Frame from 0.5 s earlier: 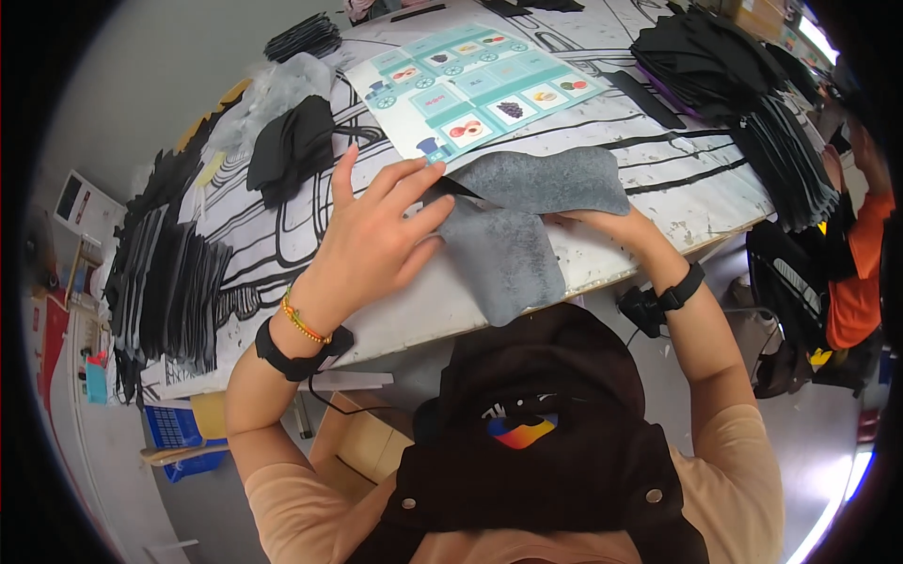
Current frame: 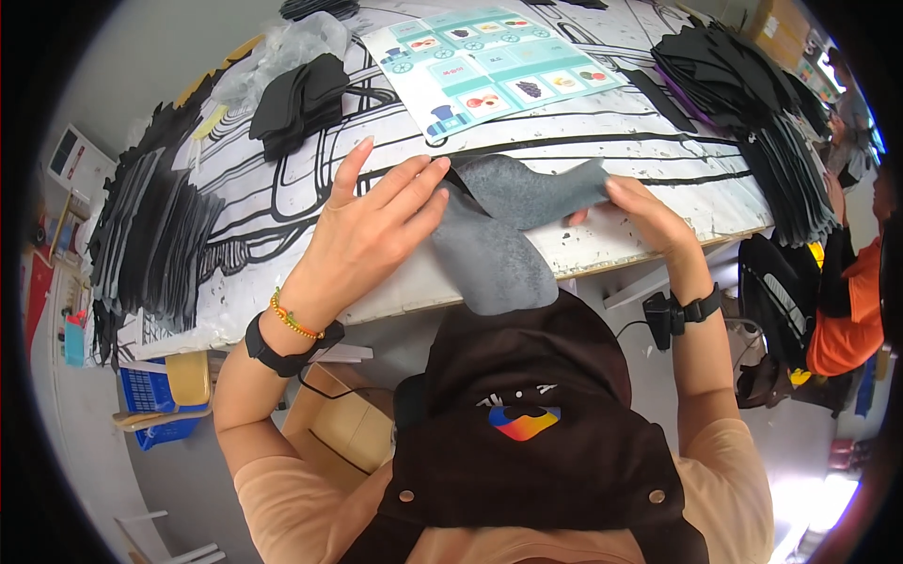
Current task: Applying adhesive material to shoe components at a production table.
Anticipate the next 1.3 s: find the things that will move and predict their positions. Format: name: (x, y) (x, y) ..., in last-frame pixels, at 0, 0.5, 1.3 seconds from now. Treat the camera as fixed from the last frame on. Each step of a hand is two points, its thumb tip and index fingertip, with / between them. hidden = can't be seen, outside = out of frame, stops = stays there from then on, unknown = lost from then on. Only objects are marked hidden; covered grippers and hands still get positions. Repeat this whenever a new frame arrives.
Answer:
curved gray and black shoe panel: (528, 192) (585, 165) (613, 151)
oblong gray fabric piece: (488, 254) (432, 258) (422, 260)
left hand: (406, 214)/(433, 199) (353, 258)/(379, 227) (349, 265)/(365, 226)
right hand: (600, 197)/(575, 203) (654, 151)/(642, 162) (667, 140)/(668, 122)

